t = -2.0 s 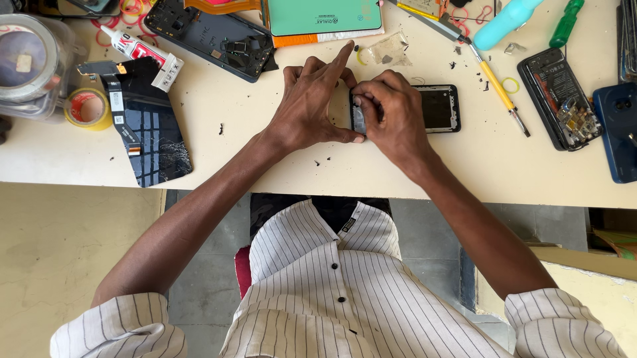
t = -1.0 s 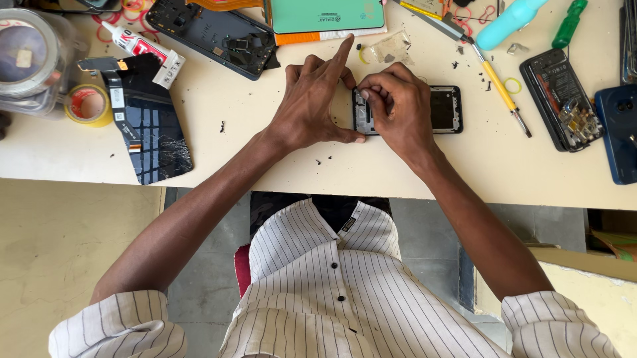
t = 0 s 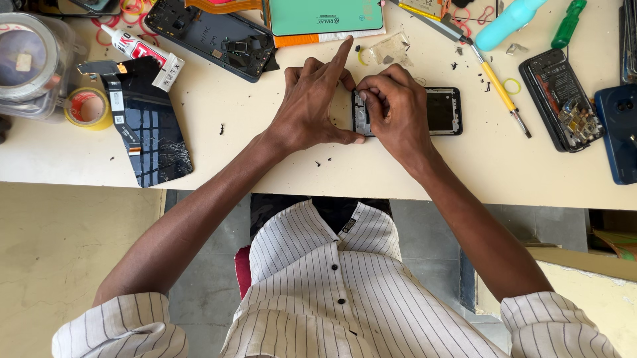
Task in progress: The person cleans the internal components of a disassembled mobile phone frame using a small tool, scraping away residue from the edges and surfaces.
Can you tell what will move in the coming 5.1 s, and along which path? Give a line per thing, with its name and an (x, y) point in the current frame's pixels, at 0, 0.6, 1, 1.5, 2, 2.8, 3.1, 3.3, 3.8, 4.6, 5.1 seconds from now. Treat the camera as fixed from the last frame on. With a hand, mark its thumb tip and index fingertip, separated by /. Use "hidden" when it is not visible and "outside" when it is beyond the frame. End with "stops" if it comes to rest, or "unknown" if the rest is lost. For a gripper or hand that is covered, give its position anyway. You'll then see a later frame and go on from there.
left hand: (354, 147)/(346, 39) (355, 149)/(341, 36) (356, 148)/(336, 32) (354, 146)/(339, 35) (355, 146)/(341, 42) (355, 145)/(342, 42) (352, 145)/(342, 41) (353, 144)/(343, 40) (355, 150)/(336, 33) (355, 148)/(334, 32) (353, 148)/(339, 36)
right hand: (364, 94)/(361, 89) (363, 101)/(360, 96) (363, 100)/(361, 95) (363, 92)/(362, 88) (363, 96)/(358, 90) (365, 103)/(359, 99) (360, 102)/(358, 97) (361, 103)/(359, 97) (364, 107)/(359, 100) (365, 108)/(363, 101) (361, 103)/(359, 96)

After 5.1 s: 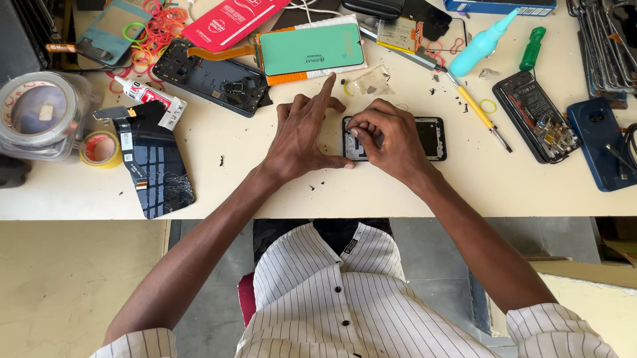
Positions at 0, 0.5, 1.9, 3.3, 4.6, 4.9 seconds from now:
small metal scraping blade: (352, 131) (351, 129) (353, 125) (350, 124) (352, 147) (353, 144)
right hand: (355, 131)/(352, 125) (351, 130)/(350, 125) (354, 125)/(352, 119) (351, 125)/(350, 118) (354, 147)/(352, 142) (354, 146)/(352, 142)

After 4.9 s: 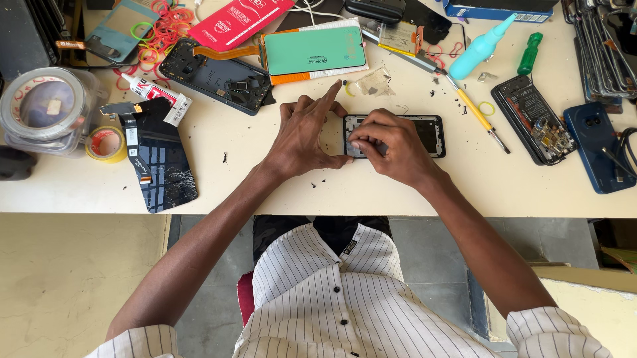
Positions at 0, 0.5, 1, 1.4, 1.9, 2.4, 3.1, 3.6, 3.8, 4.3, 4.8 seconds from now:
small metal scraping blade: (353, 143) (352, 128) (351, 125) (352, 144) (352, 130) (350, 131) (353, 130) (351, 126) (351, 126) (349, 129) (351, 134)
right hand: (355, 144)/(352, 141) (354, 128)/(353, 122) (352, 126)/(351, 120) (355, 145)/(349, 139) (354, 130)/(352, 124) (353, 131)/(350, 124) (355, 129)/(352, 124) (352, 126)/(351, 119) (351, 126)/(350, 120) (351, 130)/(347, 123) (351, 135)/(349, 129)

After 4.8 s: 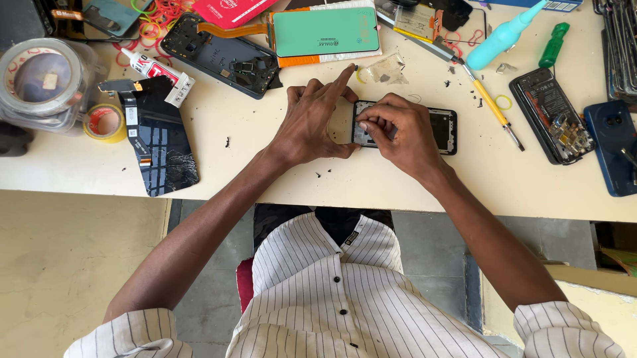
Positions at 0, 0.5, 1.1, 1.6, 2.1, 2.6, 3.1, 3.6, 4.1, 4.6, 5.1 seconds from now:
black and silver phone frame: (404, 127) (405, 127) (406, 128) (406, 128) (406, 129) (405, 134) (410, 140) (379, 144) stops
small metal scraping blade: (361, 124) (360, 127) (362, 126) (361, 131) (363, 140) (359, 140) (396, 106) (372, 107) (355, 102) stops
left hand: (349, 156)/(347, 66) (346, 156)/(348, 66) (349, 155)/(350, 65) (349, 155)/(351, 66) (350, 155)/(351, 65) (346, 154)/(356, 69) (347, 140)/(365, 74) (341, 119)/(343, 77) (364, 145)/(335, 99) stops
right hand: (362, 126)/(360, 118) (362, 127)/(360, 121) (363, 127)/(363, 120) (364, 132)/(362, 126) (364, 141)/(361, 134) (363, 141)/(359, 135) (397, 105)/(396, 99) (377, 106)/(376, 102) (357, 102)/(358, 96) stops

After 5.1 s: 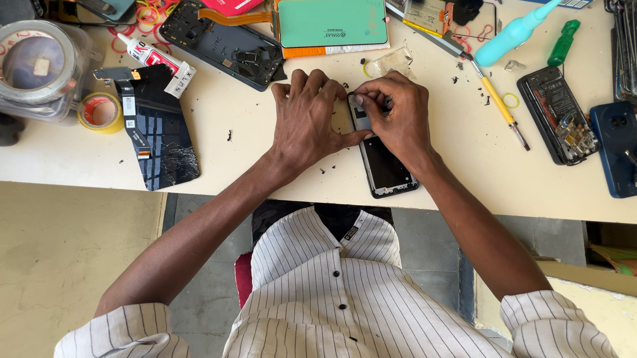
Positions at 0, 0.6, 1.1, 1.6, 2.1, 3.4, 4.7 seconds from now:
small metal scraping blade: (356, 98) (356, 104) (357, 99) (357, 100) (359, 99) (361, 99) (360, 115)
left hand: (367, 144)/(337, 97) (363, 145)/(340, 100) (364, 146)/(341, 102) (364, 143)/(343, 103) (362, 144)/(343, 102) (362, 144)/(347, 109) (358, 140)/(345, 112)
right hand: (359, 99)/(358, 93) (362, 107)/(357, 99) (360, 100)/(358, 95) (361, 100)/(359, 94) (362, 97)/(360, 92) (364, 98)/(364, 93) (365, 113)/(361, 107)

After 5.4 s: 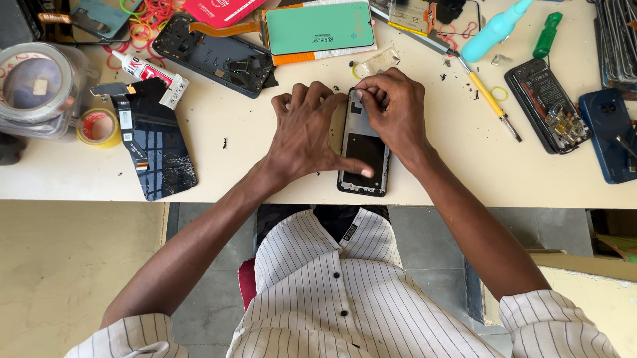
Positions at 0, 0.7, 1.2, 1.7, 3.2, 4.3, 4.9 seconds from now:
small metal scraping blade: (357, 93) (356, 110) (370, 87) (362, 82) (359, 89) (364, 98) (365, 82)
left hand: (365, 185)/(340, 99) (347, 201)/(342, 93) (352, 194)/(344, 94) stops
right hand: (359, 92)/(359, 87) (358, 109)/(354, 101) (372, 84)/(371, 79) (362, 81)/(363, 74) (359, 89)/(359, 80) (364, 97)/(363, 91) (364, 81)/(365, 75)

